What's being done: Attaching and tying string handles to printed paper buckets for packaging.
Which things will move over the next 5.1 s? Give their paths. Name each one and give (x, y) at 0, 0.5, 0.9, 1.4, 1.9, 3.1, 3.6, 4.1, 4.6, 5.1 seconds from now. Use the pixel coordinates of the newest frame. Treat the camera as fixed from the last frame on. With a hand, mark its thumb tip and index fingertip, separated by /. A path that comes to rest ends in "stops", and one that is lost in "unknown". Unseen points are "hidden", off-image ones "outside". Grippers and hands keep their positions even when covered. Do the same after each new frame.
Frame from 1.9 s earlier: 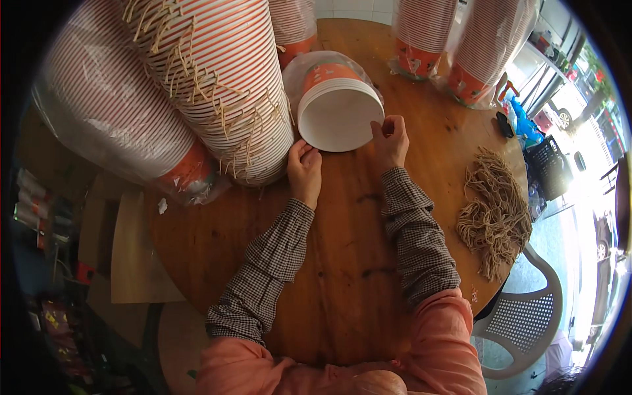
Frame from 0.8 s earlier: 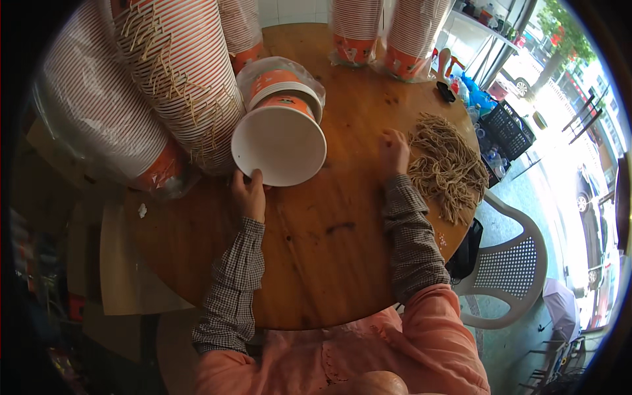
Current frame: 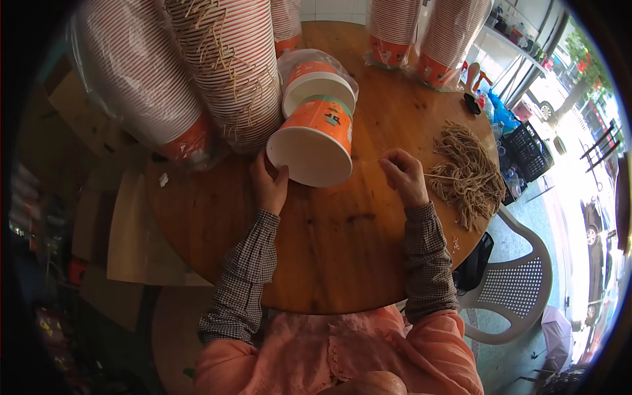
orange printed paper bucket: (314, 138) (328, 141) (331, 142) (328, 141) (322, 137) (318, 135) (311, 135) (326, 135) stops
piece of tan twine: (420, 174) (403, 183) (399, 184) (402, 184) (414, 186) (402, 194) (409, 193) (404, 187) stops
left hand: (283, 164)/(274, 152) (314, 182)/(338, 202) (329, 186)/(336, 202) (333, 192)/(333, 193) (342, 178)/(341, 175) (334, 181)/(338, 176) (341, 189)/(334, 166) (327, 178)/(324, 165) (333, 187)/(330, 179) (337, 189)/(333, 179)
right hand: (386, 160)/(385, 163) (348, 191)/(348, 189) (347, 192)/(347, 189) (349, 190)/(352, 186) (361, 181)/(364, 176) (350, 183)/(347, 187) (361, 169)/(355, 169) (356, 175)/(353, 178) stops

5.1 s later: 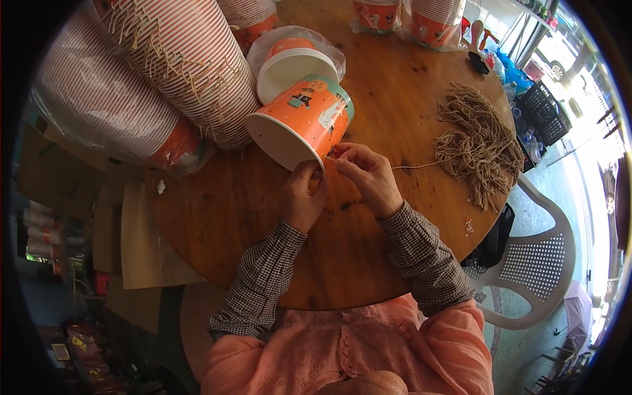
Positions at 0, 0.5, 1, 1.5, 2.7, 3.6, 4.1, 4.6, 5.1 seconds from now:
orange printed paper bucket: (302, 120) (302, 122) (288, 134) (286, 133) (274, 139) (264, 159) (270, 152) stops
piece of tan twine: (397, 167) (396, 167) (392, 169) (391, 168) (380, 155) (384, 166) (389, 162) (387, 161) (370, 162)
left hand: (326, 175)/(321, 165) (328, 177)/(324, 163) (322, 164)/(320, 156) (317, 162)/(316, 157) (331, 167)/(324, 163) (319, 165)/(325, 148) (331, 170)/(331, 162) (334, 163)/(331, 154) (307, 152)/(310, 149)
right hand: (339, 162)/(339, 164) (338, 162)/(340, 162) (335, 164)/(333, 160) (337, 162)/(336, 160) (328, 163)/(328, 149) (328, 162)/(326, 158) (337, 153)/(339, 166) (334, 153)/(334, 166) (348, 159)/(349, 156)

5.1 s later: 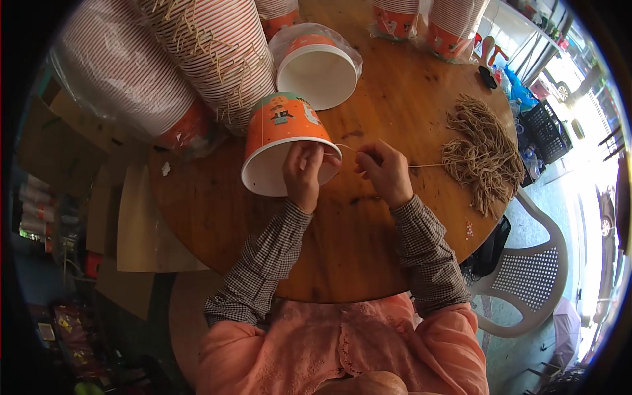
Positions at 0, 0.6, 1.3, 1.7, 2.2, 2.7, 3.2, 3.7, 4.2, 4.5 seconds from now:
orange printed paper bucket: (287, 142) (266, 145) (290, 142) (286, 145) (285, 146) (288, 147) (286, 147) (285, 148) (279, 151) (275, 153)
piece of tan twine: (380, 160) (374, 163) (380, 161) (377, 165) (369, 144) (377, 163) (368, 173) (369, 169) (369, 169) (361, 172)
left hand: (321, 144)/(324, 142) (332, 140)/(330, 136) (340, 148)/(347, 156) (339, 148)/(348, 153) (338, 148)/(338, 147) (346, 155)/(351, 157) (338, 153)/(345, 155) (338, 152)/(340, 152) (344, 160)/(343, 156) (340, 155)/(339, 151)
right hand: (359, 156)/(360, 153) (352, 165)/(353, 160) (358, 155)/(356, 143) (353, 161)/(352, 147) (374, 143)/(376, 141) (356, 158)/(355, 151) (357, 156)/(355, 149) (351, 163)/(353, 158) (354, 161)/(356, 157) (349, 166)/(352, 162)

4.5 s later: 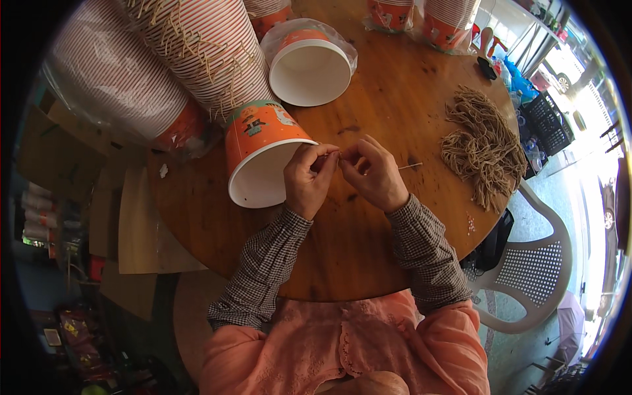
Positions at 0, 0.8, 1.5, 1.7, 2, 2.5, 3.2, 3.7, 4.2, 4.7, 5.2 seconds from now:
orange printed paper bucket: (270, 151) (279, 143) (281, 143) (279, 144) (277, 145) (273, 148) (290, 139) (289, 136) (316, 147) (320, 160) (326, 159)
piece of tan twine: (357, 168) (350, 173) (348, 175) (349, 175) (350, 172) (346, 168) (347, 160) (341, 168) (381, 152) (373, 192) (349, 144)
left hand: (335, 152)/(334, 147) (332, 156)/(338, 164) (333, 153)/(340, 157) (337, 155)/(341, 155) (330, 150)/(335, 151) (315, 144)/(318, 147) (340, 160)/(344, 148) (347, 158)/(351, 149) (328, 189)/(327, 188) (322, 212)/(318, 211) (273, 175)/(279, 155)
right hand: (345, 163)/(348, 158) (343, 163)/(343, 160) (346, 160)/(348, 154) (349, 154)/(351, 152) (347, 155)/(348, 159) (343, 164)/(348, 168) (347, 164)/(350, 161) (346, 200)/(345, 185) (430, 135)/(428, 125) (426, 161)/(424, 153) (426, 153)/(411, 137)

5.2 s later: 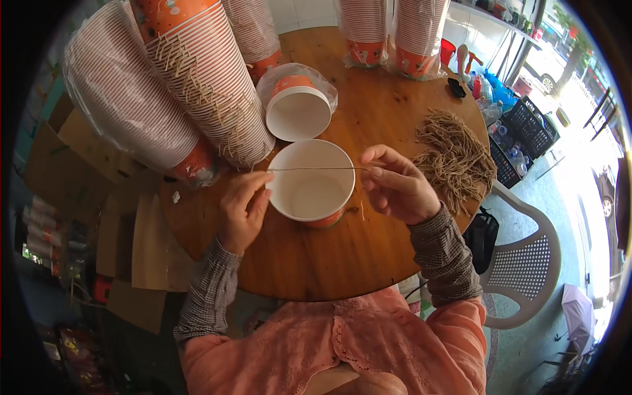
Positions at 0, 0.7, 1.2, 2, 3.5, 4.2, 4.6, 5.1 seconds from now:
orange printed paper bucket: (313, 183) (311, 190) (336, 150) (336, 150) (303, 139) (308, 142) (325, 143) (317, 141)
piece of tan twine: (324, 168) (342, 204) (328, 169) (319, 111) (312, 154) (319, 160) (344, 115) (338, 121)
left hand: (273, 193)/(276, 179) (311, 225)/(317, 225) (330, 181)/(331, 172) (315, 123)/(315, 133) (308, 184)/(303, 175) (321, 187)/(319, 179) (321, 184)/(320, 178) (318, 183)/(315, 177)
right hand: (376, 169)/(364, 159) (377, 179)/(369, 176) (336, 181)/(332, 163) (328, 130)/(327, 125) (340, 163)/(338, 159) (334, 177)/(334, 172) (415, 132)/(413, 130) (342, 166)/(341, 162)

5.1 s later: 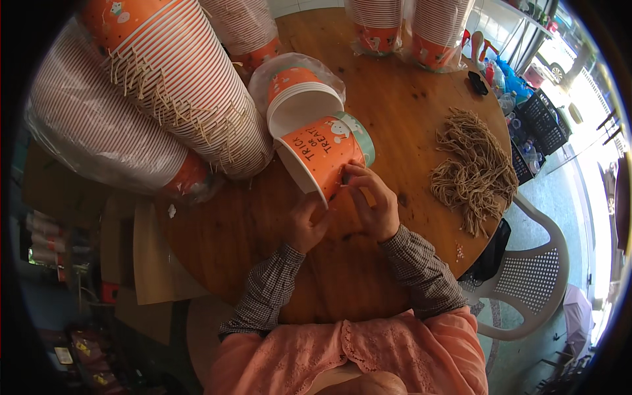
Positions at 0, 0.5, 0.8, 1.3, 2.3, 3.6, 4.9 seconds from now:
orange printed paper bucket: (325, 154) (324, 157) (325, 156) (326, 157) (321, 158) (331, 155) (299, 183)
piece of tan twine: (351, 133) (343, 138) (343, 139) (341, 140) (334, 139) (346, 140) (336, 208)
left hand: (327, 203)/(323, 196) (323, 204)/(321, 198) (325, 206)/(322, 198) (332, 210)/(324, 191) (335, 210)/(328, 193) (331, 209)/(327, 201) (317, 207)/(313, 206)
right hand: (355, 188)/(354, 185) (345, 197)/(348, 192) (344, 198)/(348, 194) (341, 202)/(348, 197) (341, 207)/(341, 197) (356, 193)/(353, 179) (359, 219)/(348, 207)

